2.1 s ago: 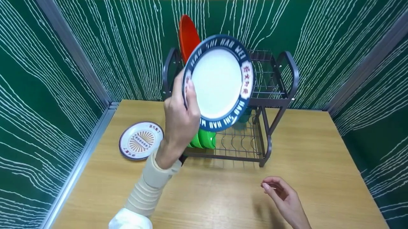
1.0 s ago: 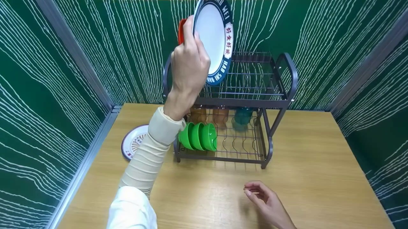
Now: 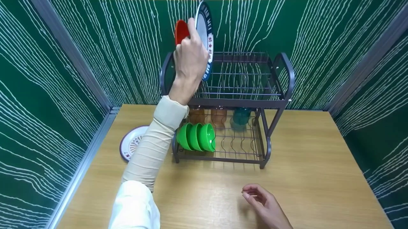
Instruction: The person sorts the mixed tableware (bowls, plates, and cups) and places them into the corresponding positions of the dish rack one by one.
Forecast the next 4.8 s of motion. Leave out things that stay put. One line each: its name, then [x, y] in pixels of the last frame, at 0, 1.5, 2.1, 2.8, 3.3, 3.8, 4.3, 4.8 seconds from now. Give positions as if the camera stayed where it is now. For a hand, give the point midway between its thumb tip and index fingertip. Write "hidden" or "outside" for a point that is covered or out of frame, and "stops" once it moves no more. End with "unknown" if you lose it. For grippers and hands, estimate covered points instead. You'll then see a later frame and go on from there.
white plate with blue lettered rim: [205, 39] [206, 50] [201, 52] stops
left hand: [205, 28] [210, 36] [203, 34] [203, 42] [179, 98] [157, 133] [148, 144] [142, 152]
right hand: [252, 190] [253, 191] [253, 191] [261, 183] [268, 179] [271, 178] stops

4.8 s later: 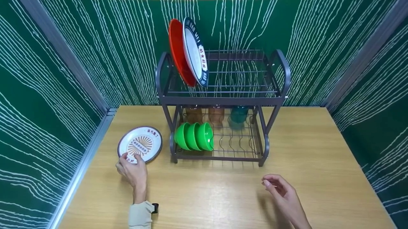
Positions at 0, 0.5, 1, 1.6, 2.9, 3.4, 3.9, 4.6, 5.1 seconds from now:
white plate with orange sunburst pattern: [140, 145] [139, 145] [140, 145] [139, 146] [133, 152] [129, 156] [132, 159] [149, 170] [171, 173]
left hand: [140, 153] [137, 155] [136, 156] [134, 157] [121, 161] [115, 168] [115, 173] [133, 176] [153, 174]
right hand: [272, 178] [271, 182] [270, 184] [272, 186] [271, 188] [271, 188] [271, 189] [270, 186] [270, 181]

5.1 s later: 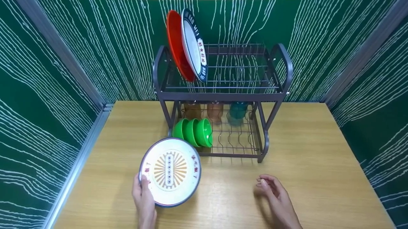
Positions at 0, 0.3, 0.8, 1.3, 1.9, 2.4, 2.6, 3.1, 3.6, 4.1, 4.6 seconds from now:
white plate with orange sunburst pattern: [170, 171] [184, 173] [210, 179] [227, 184] [233, 183] [234, 179] [234, 176] [230, 161] [221, 140] [218, 121] [210, 92]
left hand: [151, 171] [164, 169] [188, 167] [207, 166] [215, 165] [217, 161] [218, 158] [216, 146] [205, 128] [200, 112] [191, 87]
right hand: [269, 177] [269, 176] [262, 169] [264, 167] [267, 167] [271, 164] [271, 163] [267, 170] [261, 177] [262, 183] [262, 186]

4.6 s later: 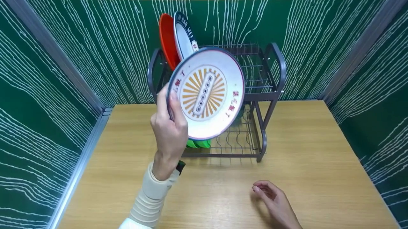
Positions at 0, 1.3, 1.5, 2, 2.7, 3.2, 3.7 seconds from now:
white plate with orange sunburst pattern: [205, 94] [193, 28] [195, 24] [202, 26] [204, 39] [205, 43] [205, 45]
left hand: [185, 89] [180, 14] [185, 7] [200, 3] [207, 20] [208, 25] [205, 23]

